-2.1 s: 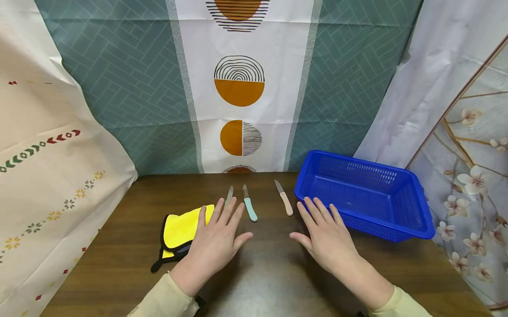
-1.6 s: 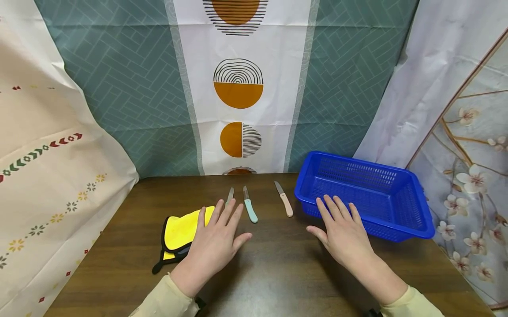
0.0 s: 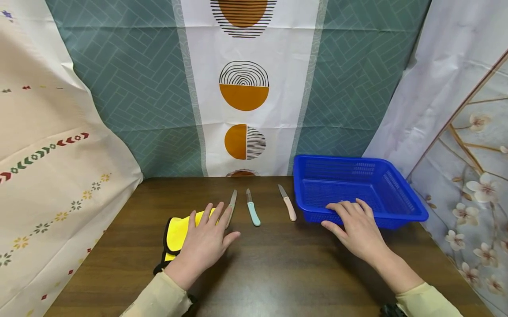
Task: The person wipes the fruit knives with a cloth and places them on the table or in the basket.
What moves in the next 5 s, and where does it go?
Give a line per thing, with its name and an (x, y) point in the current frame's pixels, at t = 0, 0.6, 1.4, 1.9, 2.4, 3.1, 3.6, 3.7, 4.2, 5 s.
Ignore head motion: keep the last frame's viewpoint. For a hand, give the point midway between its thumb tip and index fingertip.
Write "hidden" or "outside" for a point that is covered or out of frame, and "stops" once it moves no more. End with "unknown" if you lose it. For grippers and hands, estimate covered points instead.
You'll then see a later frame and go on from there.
fruit knife with pale pink handle: (287, 202) (287, 202) (287, 202) (287, 202) (287, 202) (287, 202) (287, 202) (287, 202) (285, 200) (277, 205)
left hand: (232, 222) (213, 221) (212, 229) (211, 231) stops
right hand: (323, 216) (327, 214) (331, 211) (316, 210) (287, 220) (270, 220) (275, 212) (277, 211) (285, 207) (282, 212)

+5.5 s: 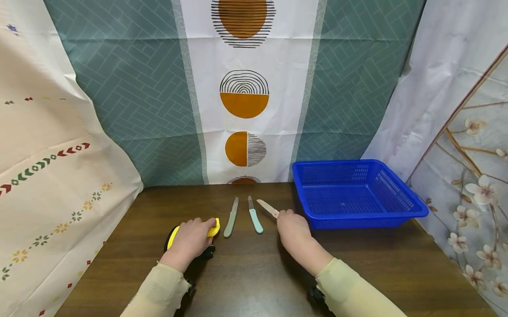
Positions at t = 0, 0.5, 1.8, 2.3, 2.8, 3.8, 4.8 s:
yellow cloth with black trim: (192, 237) (190, 234) (223, 222) (229, 225) (232, 228) (223, 222) (222, 221)
left hand: (210, 235) (207, 229) (248, 219) (255, 223) (258, 226) (249, 217) (247, 216)

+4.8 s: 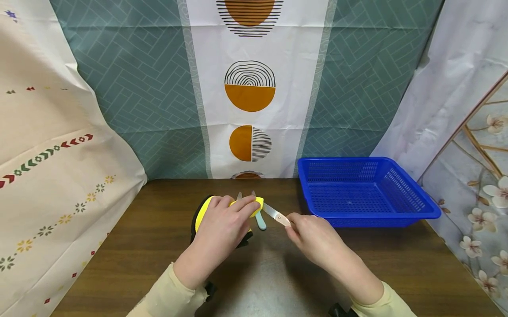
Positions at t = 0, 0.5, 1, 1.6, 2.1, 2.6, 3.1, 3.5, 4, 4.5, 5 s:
yellow cloth with black trim: (225, 217) (236, 225) (237, 225) (229, 220) (221, 216) (218, 215) (233, 223) (236, 227) (232, 223) (224, 218) (219, 215)
left hand: (250, 213) (262, 225) (264, 226) (256, 219) (244, 211) (242, 209) (261, 224) (264, 227) (260, 223) (250, 216) (241, 209)

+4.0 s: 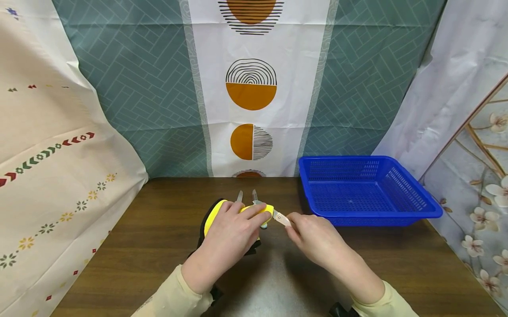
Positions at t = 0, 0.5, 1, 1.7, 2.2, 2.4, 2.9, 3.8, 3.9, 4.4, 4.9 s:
yellow cloth with black trim: (233, 222) (226, 217) (220, 214) (216, 212) (216, 211) (216, 211) (216, 211) (222, 213) (222, 213) (230, 217) (236, 222)
left hand: (261, 222) (251, 214) (243, 208) (238, 205) (238, 204) (238, 204) (238, 204) (245, 207) (246, 208) (257, 215) (264, 223)
right hand: (284, 226) (285, 226) (285, 226) (288, 225) (289, 219) (288, 218) (288, 216) (287, 218) (287, 219) (286, 221) (284, 223)

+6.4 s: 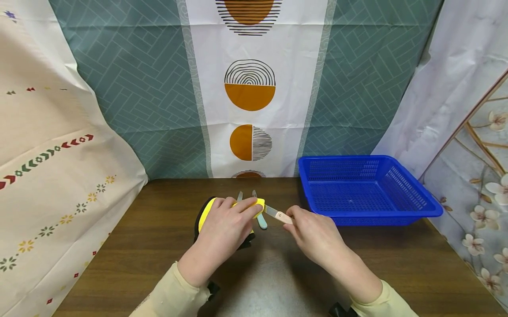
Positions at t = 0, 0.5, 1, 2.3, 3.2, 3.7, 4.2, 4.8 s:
yellow cloth with black trim: (227, 218) (222, 215) (220, 213) (235, 222) (226, 216) (221, 214) (217, 211) (230, 218)
left hand: (253, 214) (244, 209) (243, 208) (264, 222) (253, 213) (246, 208) (240, 204) (257, 215)

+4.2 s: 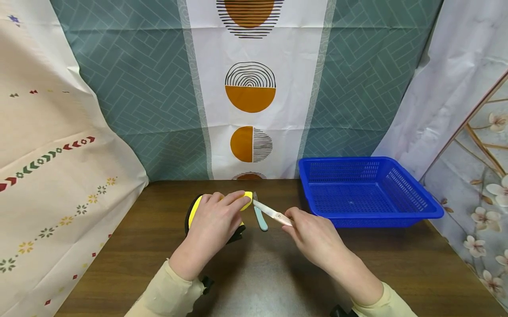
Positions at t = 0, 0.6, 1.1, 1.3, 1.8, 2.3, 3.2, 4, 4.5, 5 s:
yellow cloth with black trim: (218, 214) (231, 221) (236, 225) (236, 225) (230, 221) (225, 217) (217, 212) (213, 214) (208, 218) (203, 221)
fruit knife with pale pink handle: (280, 217) (279, 218) (281, 219) (280, 218) (279, 217) (280, 218) (280, 215) (311, 196) (324, 188) (329, 184)
left hand: (241, 207) (259, 218) (265, 225) (264, 224) (258, 218) (249, 212) (239, 204) (236, 208) (232, 211) (228, 214)
right hand: (282, 225) (282, 225) (282, 226) (282, 225) (283, 225) (282, 225) (284, 222) (314, 203) (327, 197) (331, 193)

